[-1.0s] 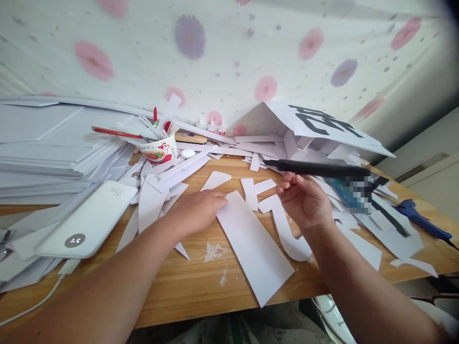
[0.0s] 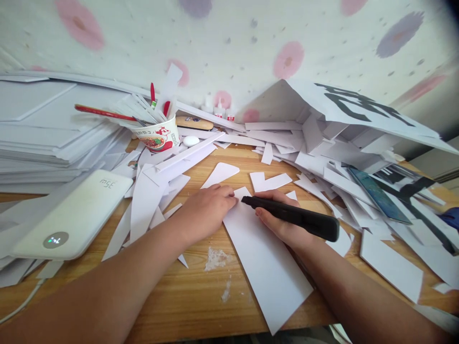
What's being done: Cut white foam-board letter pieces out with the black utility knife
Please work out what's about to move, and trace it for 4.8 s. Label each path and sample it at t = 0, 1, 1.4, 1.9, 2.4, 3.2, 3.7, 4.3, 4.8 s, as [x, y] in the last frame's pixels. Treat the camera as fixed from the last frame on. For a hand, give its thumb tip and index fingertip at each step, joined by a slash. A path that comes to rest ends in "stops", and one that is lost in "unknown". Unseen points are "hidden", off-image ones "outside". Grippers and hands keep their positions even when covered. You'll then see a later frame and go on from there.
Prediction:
black utility knife: [290, 214] [283, 230] [287, 233] [299, 248] [319, 270] [344, 303] [384, 271] [344, 263] [344, 264]
white foam board with partly cut character: [266, 256] [266, 256] [266, 256] [266, 256] [266, 256] [266, 256] [280, 254] [269, 250] [270, 252]
left hand: [229, 205]/[237, 205] [233, 214]/[239, 198] [235, 214]/[241, 199] [241, 218]/[246, 205] [240, 219]/[246, 206] [236, 218]/[245, 206] [239, 220]/[241, 206] [236, 233]/[230, 208] [236, 234]/[230, 208]
right hand: [257, 209]/[255, 197] [256, 219]/[249, 210] [257, 222]/[252, 214] [264, 234]/[259, 226] [275, 249]/[268, 237] [292, 276]/[280, 261] [307, 254]/[302, 242] [290, 250]/[286, 243] [300, 248]/[294, 243]

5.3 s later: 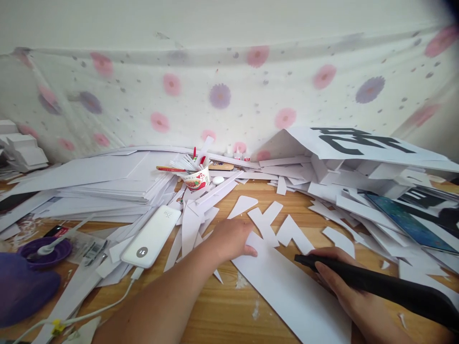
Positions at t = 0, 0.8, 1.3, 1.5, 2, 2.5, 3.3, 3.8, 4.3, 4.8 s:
black utility knife: [373, 283] [442, 332] [431, 340] [452, 311] [439, 319] [336, 294] [326, 302] [320, 316] [326, 310] [324, 323]
white foam board with partly cut character: [293, 287] [293, 281] [295, 281] [298, 265] [299, 258] [294, 254] stops
left hand: [259, 257]/[253, 235] [257, 249]/[244, 245] [255, 249]/[244, 248] [257, 253]/[245, 250] [259, 254]/[252, 250] [264, 268]/[254, 255] [265, 268]/[257, 256] [269, 269]/[252, 258] [261, 265]/[258, 259] [265, 282]/[279, 252]
right hand: [315, 263]/[312, 257] [409, 337]/[388, 338] [411, 341]/outside [409, 300]/[389, 301] [356, 277]/[351, 272] [284, 266]/[288, 262] [281, 269]/[284, 270] [284, 280]/[281, 284] [279, 275]/[279, 272] [279, 280]/[273, 270]

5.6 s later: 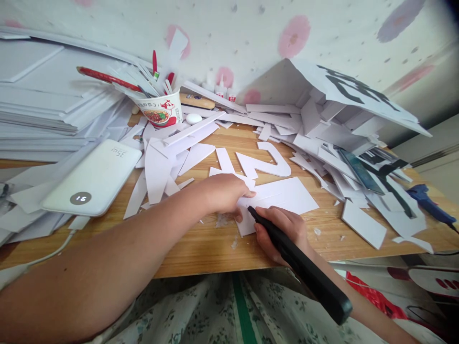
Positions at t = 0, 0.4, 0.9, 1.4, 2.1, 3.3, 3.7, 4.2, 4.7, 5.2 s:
black utility knife: [298, 260] [301, 262] [304, 267] [381, 223] [381, 261] [281, 186] [281, 187] [278, 192] [281, 190] [278, 195]
white foam board with partly cut character: [276, 197] [276, 197] [276, 197] [279, 202] [272, 219] [265, 221] stops
left hand: [239, 220]/[255, 196] [240, 221]/[255, 196] [240, 221]/[255, 196] [237, 216]/[248, 194] [229, 180]/[232, 173] [231, 197]/[239, 178] [232, 198]/[239, 180] stops
right hand: [261, 224]/[255, 216] [262, 226]/[256, 221] [262, 228]/[258, 226] [324, 201]/[323, 194] [330, 251]/[315, 242] [247, 183]/[244, 176] [248, 182]/[244, 176] [246, 186]/[241, 180] [247, 184]/[243, 176] [247, 189]/[242, 183]

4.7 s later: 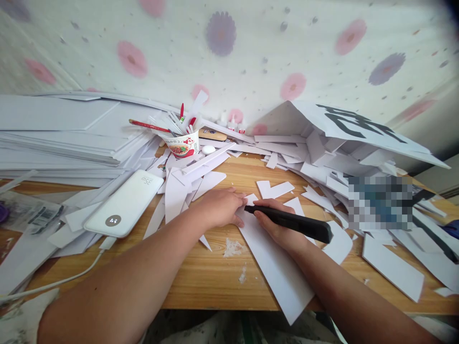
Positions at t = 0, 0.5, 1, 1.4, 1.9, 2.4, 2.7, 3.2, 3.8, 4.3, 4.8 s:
black utility knife: [290, 221] [287, 226] [298, 240] [308, 252] [318, 261] [337, 286] [344, 291] [369, 282] outside [317, 300] [318, 222]
white foam board with partly cut character: [275, 256] [275, 256] [275, 256] [275, 256] [275, 256] [275, 256] [275, 256] [275, 256] [275, 252] [264, 231] [258, 231]
left hand: [243, 227]/[248, 207] [244, 225]/[246, 207] [245, 227]/[246, 205] [245, 226]/[246, 203] [244, 225]/[247, 201] [243, 223]/[246, 200] [242, 223]/[245, 199] [241, 223]/[246, 200] [240, 205]/[235, 201] [255, 216]/[261, 203] [243, 228]/[253, 207]
right hand: [256, 213]/[252, 205] [256, 218]/[252, 212] [262, 227]/[258, 221] [268, 237]/[265, 230] [272, 242]/[269, 234] [285, 259]/[280, 249] [289, 264]/[283, 252] [309, 254]/[302, 245] [339, 323]/[319, 301] [291, 308]/[269, 283] [275, 217]/[274, 209]

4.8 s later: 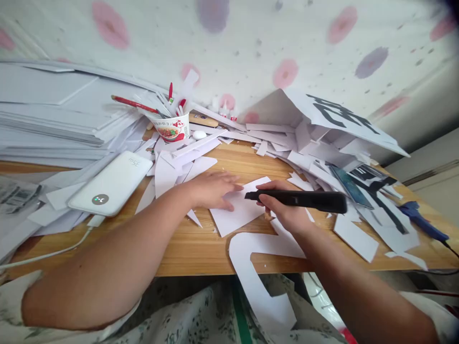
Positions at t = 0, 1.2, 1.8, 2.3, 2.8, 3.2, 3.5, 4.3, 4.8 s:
black utility knife: [298, 199] [282, 213] [282, 218] [289, 222] [291, 219] [287, 215] [285, 213] [370, 264] [407, 290]
white foam board with partly cut character: [245, 210] [248, 209] [248, 209] [248, 209] [248, 209] [248, 209] [248, 209] [254, 207] [253, 218]
left hand: [231, 209]/[241, 190] [231, 215]/[242, 191] [232, 216]/[240, 192] [232, 215]/[239, 192] [231, 215]/[239, 192] [231, 214]/[238, 190] [230, 214]/[237, 190] [247, 203]/[244, 185] [260, 220]/[243, 198]
right hand: [260, 196]/[260, 190] [249, 204]/[246, 200] [250, 208]/[248, 205] [253, 211]/[253, 211] [254, 212]/[253, 209] [256, 210]/[254, 209] [257, 211]/[255, 209] [326, 251]/[318, 244] [353, 269]/[343, 256]

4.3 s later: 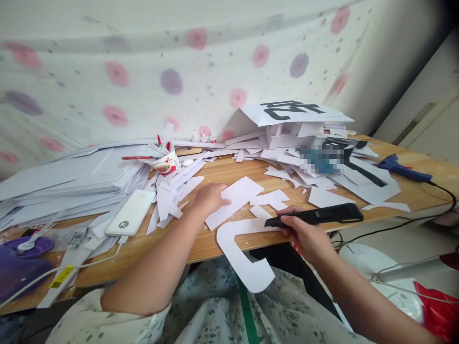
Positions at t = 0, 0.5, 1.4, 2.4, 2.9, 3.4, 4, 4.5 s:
black utility knife: [316, 216] [332, 223] hidden [301, 213] [289, 198] [247, 180] [247, 184] [245, 187]
white foam board with partly cut character: [237, 204] [220, 207] [204, 183] [238, 206] [245, 215] [235, 211] stops
left hand: [230, 202]/[226, 190] [220, 205]/[216, 197] [198, 187]/[190, 177] [223, 212]/[219, 206] [225, 201]/[229, 187] [218, 202]/[223, 187] [222, 202]/[224, 188] [224, 209]/[225, 186]
right hand: [282, 216]/[280, 214] [294, 221]/[290, 215] unknown

